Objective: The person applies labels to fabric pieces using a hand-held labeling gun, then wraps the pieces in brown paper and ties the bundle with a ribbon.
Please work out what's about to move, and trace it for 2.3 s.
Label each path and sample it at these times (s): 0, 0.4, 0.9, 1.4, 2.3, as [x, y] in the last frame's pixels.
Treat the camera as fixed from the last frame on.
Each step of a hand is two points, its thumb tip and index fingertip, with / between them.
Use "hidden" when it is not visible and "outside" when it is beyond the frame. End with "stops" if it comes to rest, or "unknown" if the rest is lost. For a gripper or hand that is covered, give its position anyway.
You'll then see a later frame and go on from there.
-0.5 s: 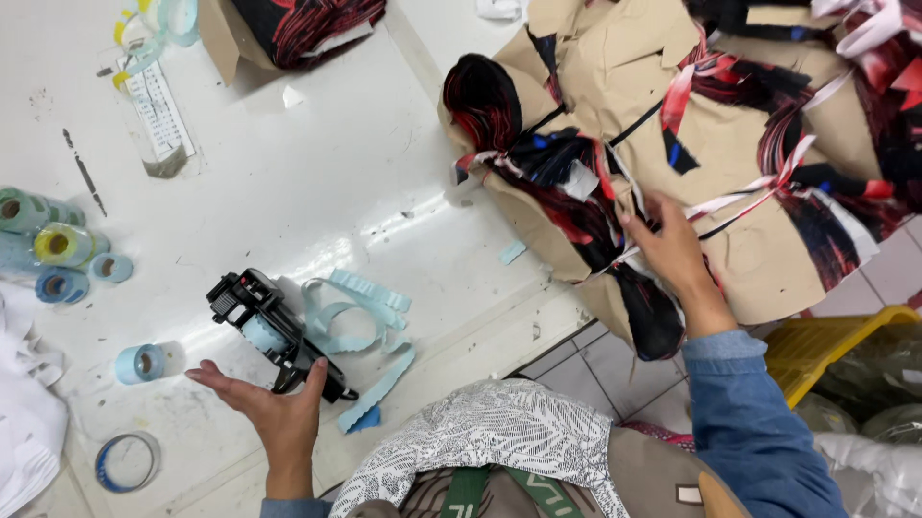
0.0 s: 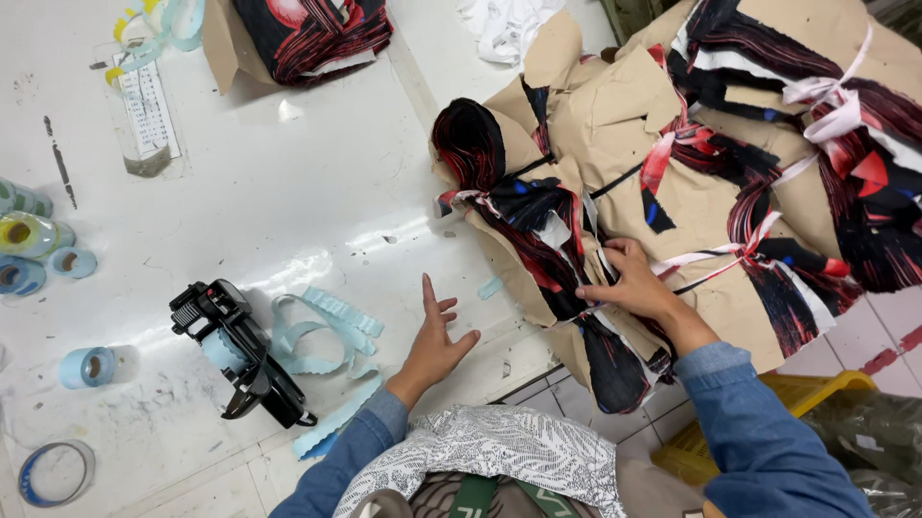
tied bundle of red and black fabric in brown paper: [550, 245] [494, 244] [364, 253] [383, 249] [290, 287]
black labeling gun: [233, 350] [233, 350] [233, 350] [223, 342] [114, 373]
left hand: [479, 342]/[421, 284] [440, 303]/[377, 274] [319, 388]/[298, 373] [272, 413]/[190, 399] [307, 368]/[253, 332]
right hand: [578, 301]/[594, 267] [519, 312]/[530, 276] [400, 310]/[397, 276] [444, 308]/[459, 275] [315, 345]/[299, 335]

